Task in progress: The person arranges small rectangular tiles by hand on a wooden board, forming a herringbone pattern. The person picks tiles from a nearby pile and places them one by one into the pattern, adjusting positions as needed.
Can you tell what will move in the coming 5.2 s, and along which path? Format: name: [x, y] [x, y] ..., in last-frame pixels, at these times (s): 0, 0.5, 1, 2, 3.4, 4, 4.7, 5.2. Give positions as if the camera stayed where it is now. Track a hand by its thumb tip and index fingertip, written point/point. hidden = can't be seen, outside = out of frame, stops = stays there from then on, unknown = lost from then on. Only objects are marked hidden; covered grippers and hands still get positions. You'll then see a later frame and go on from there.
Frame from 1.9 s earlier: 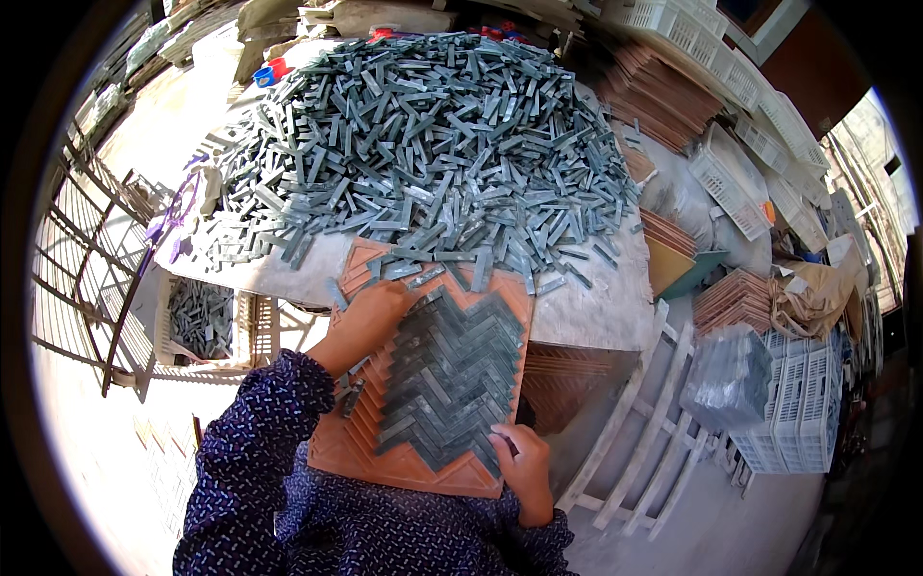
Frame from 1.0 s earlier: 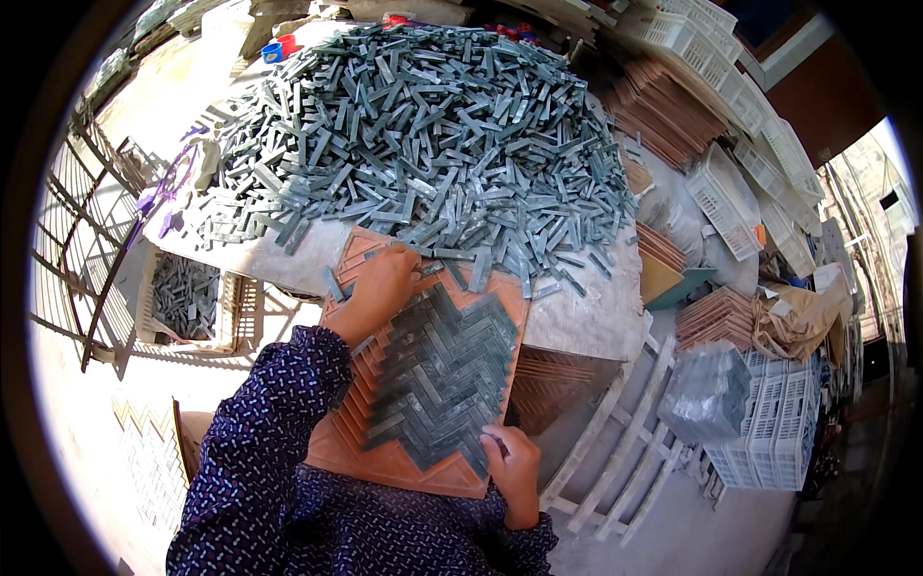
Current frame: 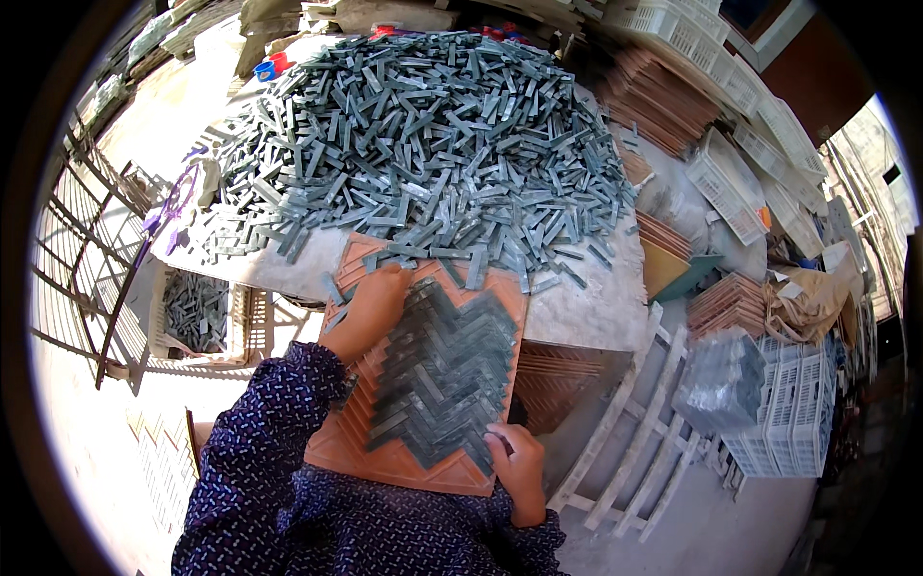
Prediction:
grey-green rectangular tile: hidden hidden hidden [365, 351] [365, 351] [359, 357] [405, 384] [366, 412]
grey-green rectangular tile: hidden hidden hidden [343, 346] [343, 346] [343, 346] [363, 353] [327, 405]
left hand: [400, 292]/[404, 285] [394, 303]/[407, 287] [376, 299]/[377, 290] [330, 424]/[328, 407] [329, 437]/[331, 418] [334, 413]/[330, 398] [359, 366]/[356, 353] [320, 417]/[322, 405]
right hand: [488, 436]/[492, 427] [492, 438]/[496, 430] [436, 421]/[437, 409] [365, 447]/[368, 424] [359, 443]/[359, 426] [368, 349]/[358, 332] [406, 400]/[412, 385] [370, 424]/[374, 406]

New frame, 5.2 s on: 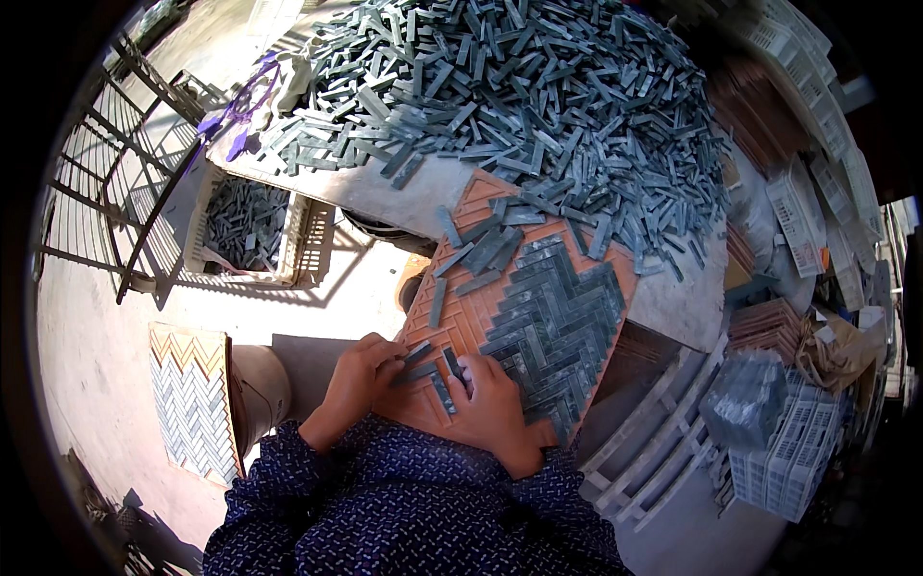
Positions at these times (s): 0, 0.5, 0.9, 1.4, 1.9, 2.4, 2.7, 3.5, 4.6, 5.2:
grey-green rectangular tile: [454, 366] [450, 375] [448, 378] hidden hidden hidden hidden [449, 384] stops
left hand: [398, 364]/[403, 351] [404, 363]/[411, 355] [404, 365]/[414, 356] [404, 368]/[414, 360] [408, 363]/[413, 356] [435, 316]/[426, 302] [450, 270]/[444, 258] [394, 363]/[396, 353] [408, 358]/[408, 345] [414, 337]/[414, 328]
right hand: [454, 379]/[463, 360] [449, 388]/[457, 374] [451, 380]/[450, 354] [457, 390]/[454, 366] [444, 377]/[450, 359] [476, 301]/[478, 284] [477, 276]/[497, 252] [458, 341]/[453, 323] [485, 374]/[488, 352] [456, 366]/[461, 357]

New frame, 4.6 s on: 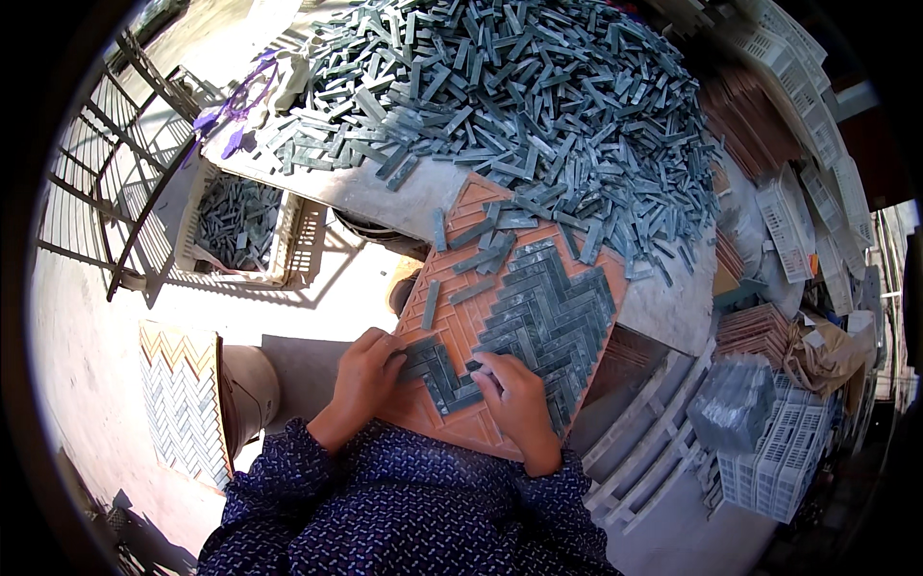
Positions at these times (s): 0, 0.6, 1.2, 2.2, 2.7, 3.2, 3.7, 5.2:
grey-green rectangular tile: [430, 305] [430, 305] [434, 296] [431, 297] [426, 299] [424, 306] [431, 307] [460, 367]
grey-green rectangular tile: [472, 291] [472, 291] [472, 291] [472, 291] [472, 291] [472, 291] [472, 291] [472, 361]
left hand: [399, 360]/[400, 346] [406, 338]/[406, 330] [437, 314]/[427, 292] [420, 315]/[425, 291] [418, 321]/[414, 297] [408, 319]/[406, 303] [434, 317]/[428, 294] [447, 382]/[455, 348]
right hand: [476, 376]/[480, 355] [447, 368]/[452, 359] [486, 276]/[485, 259] [457, 348]/[448, 325] [463, 364]/[464, 339] [474, 371]/[476, 352] [473, 374]/[475, 357] [498, 369]/[501, 348]

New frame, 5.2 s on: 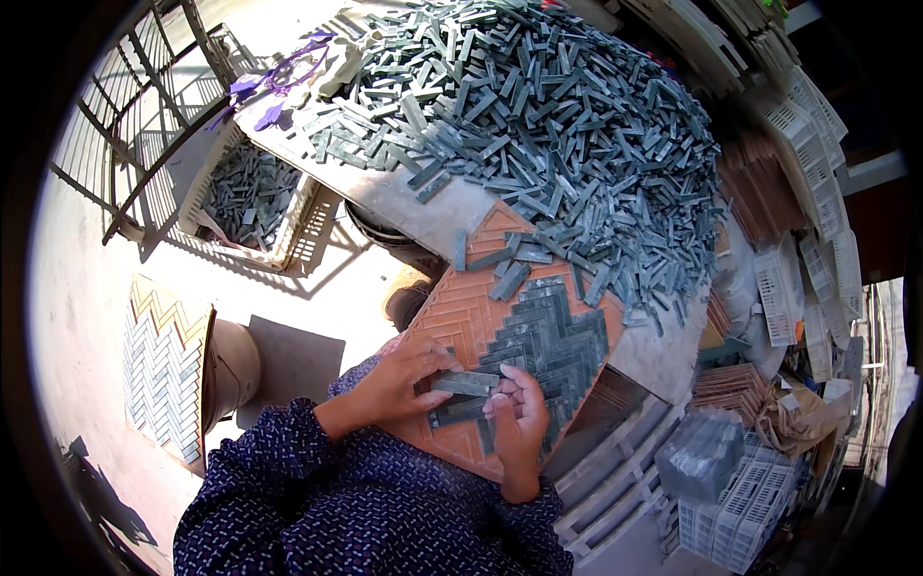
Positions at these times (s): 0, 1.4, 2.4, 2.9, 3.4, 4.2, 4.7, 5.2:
grey-green rectangular tile: [464, 383] [476, 399] [415, 343] [423, 347] [433, 343] [432, 342] [431, 341] hidden
grey-green rectangular tile: [470, 379] [479, 395] [461, 355] [460, 354] [462, 356] hidden hidden hidden
blue-grey rectangular tile: [460, 251] [460, 251] [460, 251] [460, 251] [460, 251] [457, 247] [432, 305] [430, 333]
grey-green rectangular tile: [490, 259] [490, 259] [490, 259] [490, 259] [490, 259] [474, 327] [467, 337] [467, 337]
left hand: [442, 396]/[456, 364] [458, 401]/[469, 393] [399, 348]/[403, 333] [403, 358]/[408, 342] [412, 349]/[418, 341] [461, 263]/[444, 248] [418, 319]/[419, 301] [411, 344]/[412, 329]
right hand: [493, 390]/[499, 371] [498, 395]/[502, 385] [469, 366]/[472, 350] [469, 357]/[467, 334] [474, 350]/[474, 333] [472, 335]/[482, 324] [471, 338]/[467, 314] [470, 339]/[472, 314]

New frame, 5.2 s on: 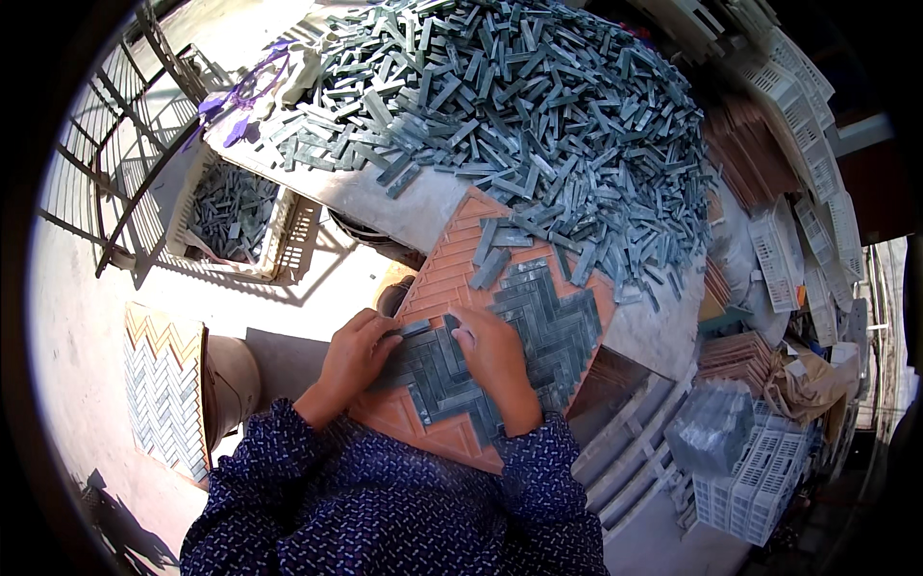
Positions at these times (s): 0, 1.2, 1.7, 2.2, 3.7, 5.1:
blue-grey rectangular tile: [486, 268] [486, 268] [448, 290] [433, 309] [428, 311] hidden
blue-grey rectangular tile: [495, 271] [495, 271] [495, 271] [494, 278] [460, 314] hidden
left hand: [397, 342]/[397, 326] [447, 313]/[438, 301] [426, 297]/[420, 293] [421, 318]/[419, 305] [409, 325]/[412, 309] [493, 252]/[475, 229]
right hand: [457, 331]/[456, 305] [495, 329]/[497, 316] [500, 326]/[504, 314] [482, 285]/[501, 260] [466, 323]/[462, 298] [474, 350]/[477, 332]

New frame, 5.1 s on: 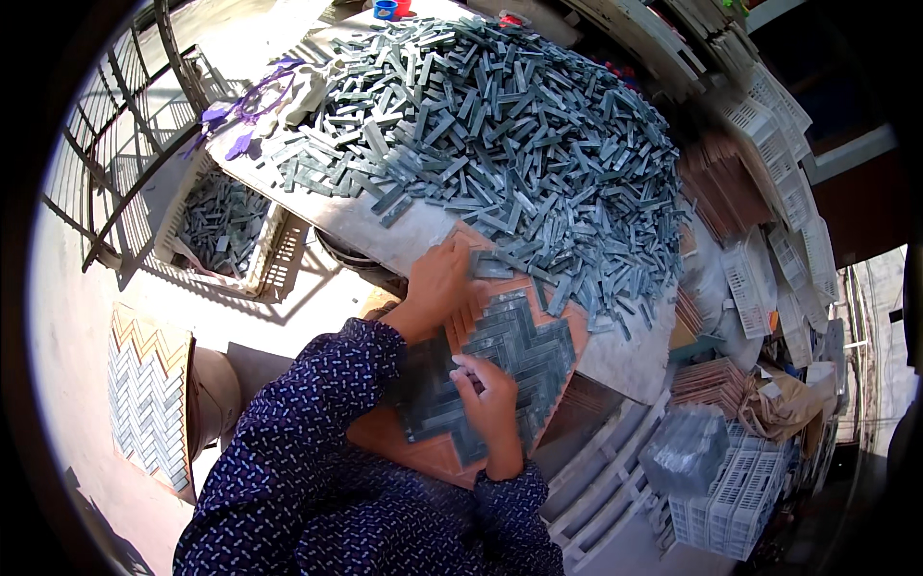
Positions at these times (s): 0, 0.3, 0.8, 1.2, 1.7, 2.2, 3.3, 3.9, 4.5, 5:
grey-green rectangular tile: [470, 265] [459, 289] [436, 299] [436, 299] [436, 299] [436, 299] [436, 299] [455, 277] [429, 300] [428, 302]
left hand: [476, 282]/[459, 260] [456, 292]/[449, 296] [392, 342]/[396, 329] [394, 336]/[400, 332] [470, 271]/[470, 262] [447, 270]/[443, 260] [413, 324]/[415, 317] [432, 297]/[436, 272] [387, 311]/[387, 304] [389, 316]/[392, 309]
right hand: [456, 373]/[459, 356] [468, 393]/[472, 377] [470, 404]/[474, 387] [467, 406]/[470, 391] [500, 269]/[507, 248] [443, 320]/[454, 302] [458, 325]/[462, 318] [472, 404]/[474, 394] [465, 410]/[468, 397] [464, 315]/[465, 302]

